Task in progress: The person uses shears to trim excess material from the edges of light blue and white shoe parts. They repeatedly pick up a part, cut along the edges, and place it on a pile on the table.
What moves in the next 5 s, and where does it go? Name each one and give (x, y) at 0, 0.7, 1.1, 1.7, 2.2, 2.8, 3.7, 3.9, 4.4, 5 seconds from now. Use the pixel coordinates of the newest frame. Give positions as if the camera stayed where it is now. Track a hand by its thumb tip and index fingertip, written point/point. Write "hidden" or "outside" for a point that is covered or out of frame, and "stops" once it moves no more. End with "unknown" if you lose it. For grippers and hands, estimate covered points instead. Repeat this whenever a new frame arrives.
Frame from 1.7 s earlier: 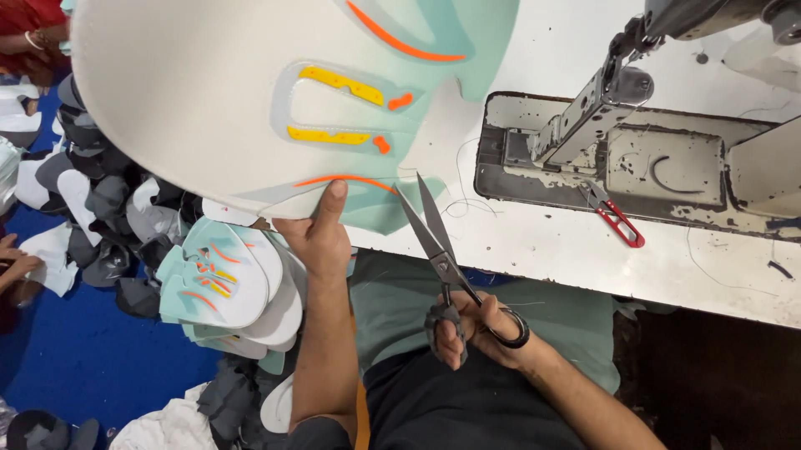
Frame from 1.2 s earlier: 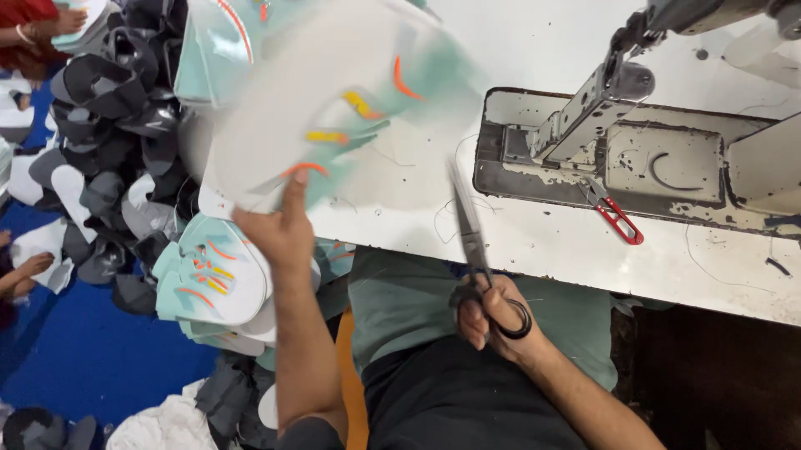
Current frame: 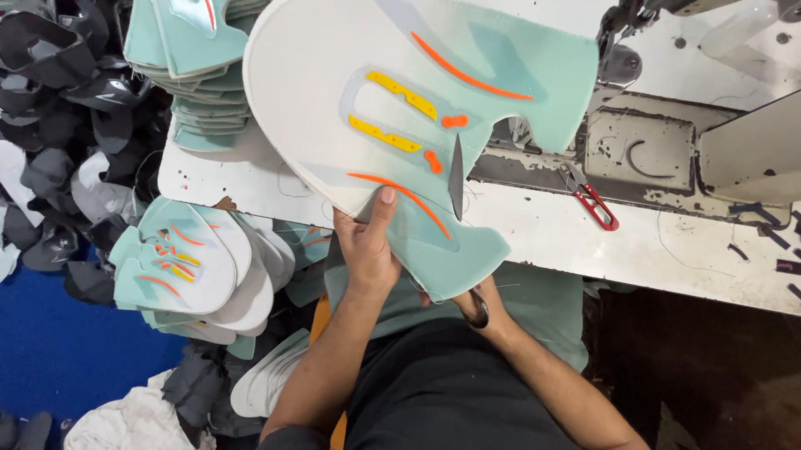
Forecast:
large black-handled shears: (459, 210) (467, 214) (476, 224) (466, 227) (464, 233) (452, 229) (450, 236) (454, 236) (446, 238) (447, 227)
mint and white shoe upper: (400, 125) (419, 128) (433, 135) (433, 151) (433, 156) (422, 148) (432, 166) (438, 175) (430, 191) (433, 204)
left hand: (389, 195)/(377, 168) (400, 194)/(389, 164) (408, 199)/(402, 174) (394, 198)/(391, 177) (381, 192)/(377, 166) (367, 160)/(336, 125) (385, 184)/(356, 145) (394, 190)/(365, 150) (384, 182)/(366, 140) (380, 201)/(368, 165)
right hand: (437, 278)/(432, 268) (464, 269)/(461, 259) (458, 261)/(459, 259) (470, 276)/(455, 264) (471, 283)/(472, 284) (452, 274)/(458, 279) (446, 278)/(448, 285) (448, 278)/(449, 284) (439, 276)/(443, 284) (448, 280)/(437, 268)

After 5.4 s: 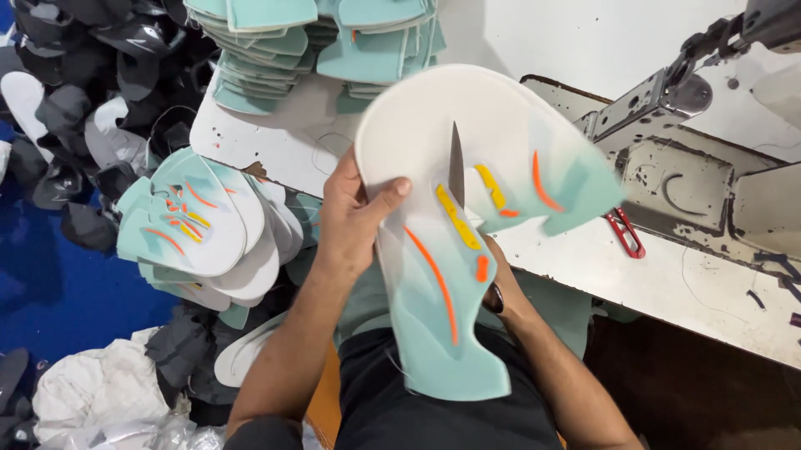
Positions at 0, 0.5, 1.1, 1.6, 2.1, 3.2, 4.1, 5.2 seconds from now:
large black-handled shears: (458, 198) (449, 197) (460, 178) (454, 186) (453, 193) (462, 174) (463, 196) (461, 217)
mint and white shoe upper: (466, 202) (459, 207) (481, 189) (491, 186) (498, 182) (457, 146) (463, 169) (449, 247)
left hand: (412, 184)/(402, 145) (387, 188)/(377, 150) (395, 195)/(387, 161) (400, 202)/(383, 160) (403, 217)/(397, 184) (406, 181)/(403, 152) (407, 182)/(406, 170) (404, 214)/(408, 188)
right hand: (461, 267)/(461, 234) (468, 275)/(461, 251) (454, 273)/(447, 250) (438, 270)/(429, 270) (447, 268)/(440, 280) (455, 268)/(447, 269) (492, 264)/(486, 253) (484, 261)/(485, 239)

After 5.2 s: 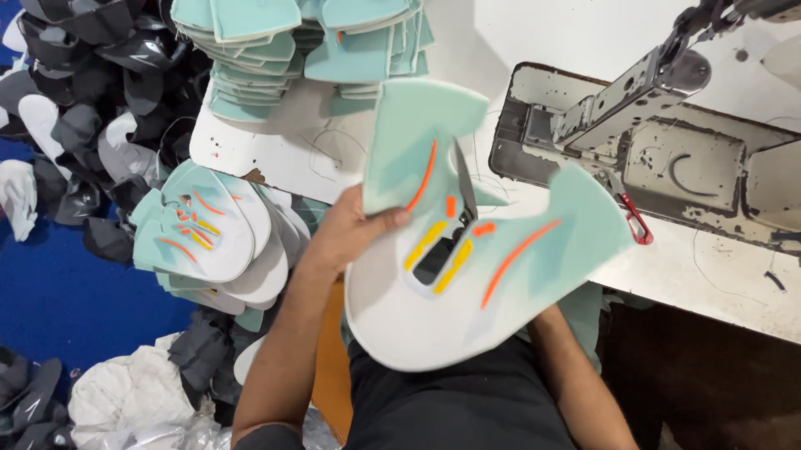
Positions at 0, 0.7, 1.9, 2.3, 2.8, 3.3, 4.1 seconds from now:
large black-handled shears: (468, 212) (493, 197) (476, 204) (462, 189) (475, 205) (487, 222) (483, 233)
mint and white shoe upper: (453, 244) (71, 173) (201, 223) stops
mint and white shoe upper: hidden hidden outside (389, 96) (421, 123) (444, 142) (454, 156)
left hand: (406, 213)/(410, 186) (56, 211)/outside (351, 105)/(317, 71) (369, 188)/(353, 149) (404, 201)/(395, 170) (427, 202)/(424, 175) (405, 197)/(408, 162)
right hand: (493, 255)/(494, 233) (477, 228)/(476, 250) (466, 236)/(464, 253) (460, 267)/(447, 266) (465, 278)/(460, 258) (474, 272)/(474, 244) (490, 281)/(492, 284)

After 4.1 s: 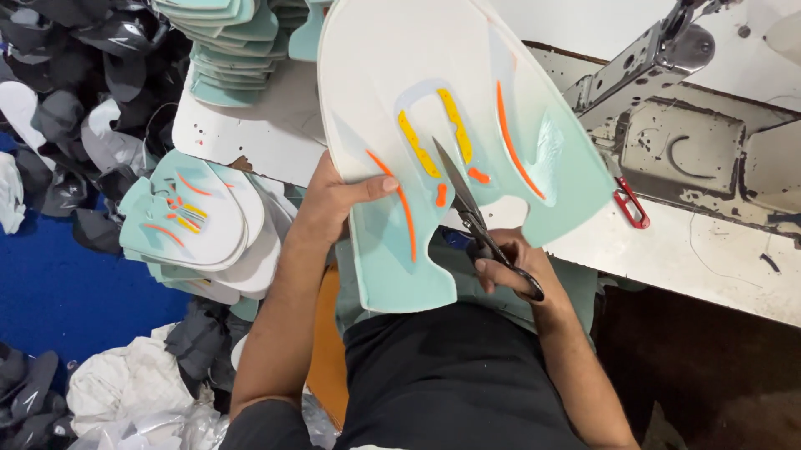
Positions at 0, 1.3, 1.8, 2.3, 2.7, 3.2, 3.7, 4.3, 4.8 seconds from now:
large black-handled shears: (473, 219) (463, 208) (456, 185) (438, 151) (443, 172) (444, 183) (448, 176) (450, 158) (463, 172)
mint and white shoe upper: (441, 140) (452, 158) (455, 187) (472, 156) (482, 171) (475, 174) (477, 150) (447, 128) (454, 151)
left hand: (391, 184)/(394, 147) (402, 167)/(389, 138) (401, 184)/(392, 145) (387, 188)/(375, 147) (381, 185)/(366, 141) (380, 181)/(366, 132) (390, 176)/(382, 139) (403, 177)/(389, 148) (405, 169)/(401, 142)
right hand: (480, 267)/(483, 270) (452, 253)/(463, 267) (440, 255)/(438, 236) (436, 247)/(431, 242) (438, 258)/(431, 257) (432, 262)/(433, 269) (442, 262)/(437, 260) (445, 256)/(442, 263) (468, 256)/(459, 250)

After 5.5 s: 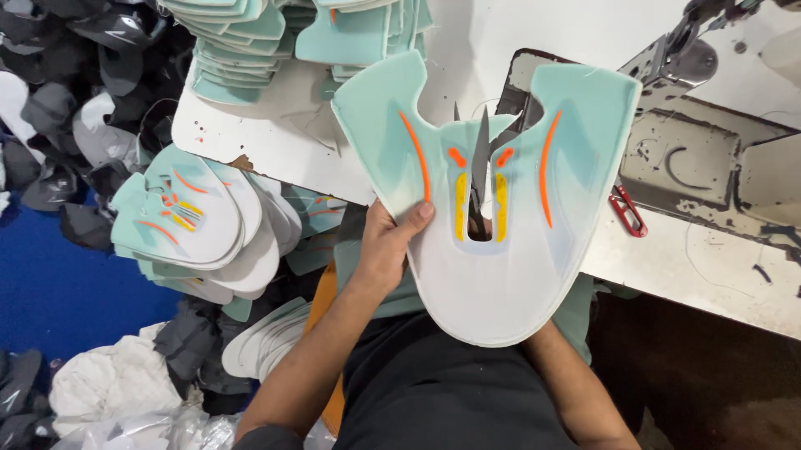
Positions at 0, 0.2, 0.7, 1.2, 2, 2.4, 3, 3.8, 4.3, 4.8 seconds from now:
large black-handled shears: (477, 200) (469, 199) (471, 185) (472, 202) (483, 187) (470, 202) (462, 181) (474, 210) (480, 219) (476, 222)
mint and white shoe upper: (482, 202) (468, 202) (445, 219) (457, 225) (184, 208) stops
mint and white shoe upper: hidden hidden hidden hidden hidden outside (397, 74) (440, 128) (453, 141) (463, 138)
left hand: (431, 205)/(432, 183) (414, 198)/(415, 177) (402, 189)/(408, 158) (412, 196)/(413, 167) (144, 196)/(103, 214) outside (374, 145)/(362, 115) (414, 183)/(411, 156) (418, 186)/(414, 160) (402, 152)/(388, 110)
right hand: (491, 258)/(479, 244) (494, 258)/(482, 242) (497, 259)/(497, 227) (489, 252)/(486, 231) (466, 225)/(469, 246) (458, 241)/(460, 255) (444, 264)/(438, 262) (463, 261)/(466, 231) (484, 262)/(466, 250) (478, 270)/(484, 272)

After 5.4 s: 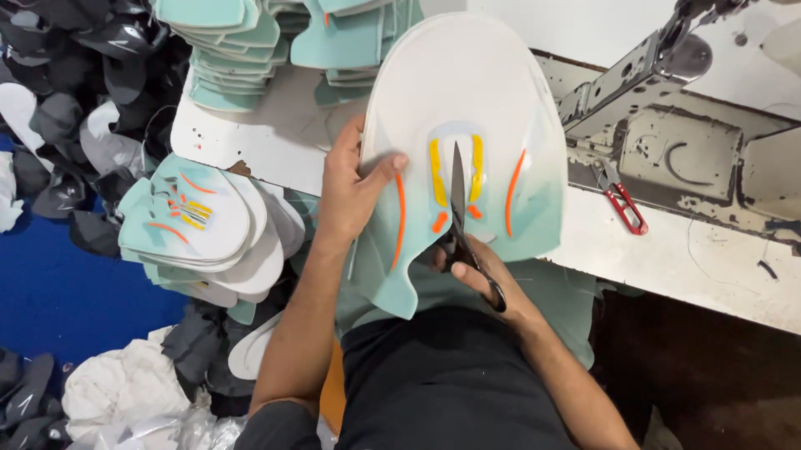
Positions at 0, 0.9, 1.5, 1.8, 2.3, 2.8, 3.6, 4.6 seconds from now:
large black-handled shears: (457, 225) (468, 202) (442, 152) (452, 163) (451, 160) (463, 165) (450, 152) (462, 173)
mint and white shoe upper: (457, 162) (463, 176) (472, 156) (479, 171) (484, 152) (499, 134) (446, 120) (455, 149)
left hand: (408, 156)/(393, 119) (421, 137)/(410, 95) (405, 205)/(413, 182) (387, 172)/(376, 137) (391, 185)/(386, 153) (413, 189)/(402, 144) (395, 155)/(388, 125) (401, 163)/(401, 141)
right hand: (454, 271)/(438, 254) (458, 252)/(447, 244) (427, 247)/(418, 227) (435, 250)/(428, 238) (452, 251)/(444, 254) (452, 251)/(447, 251) (449, 254)/(448, 253) (455, 253)/(456, 248)

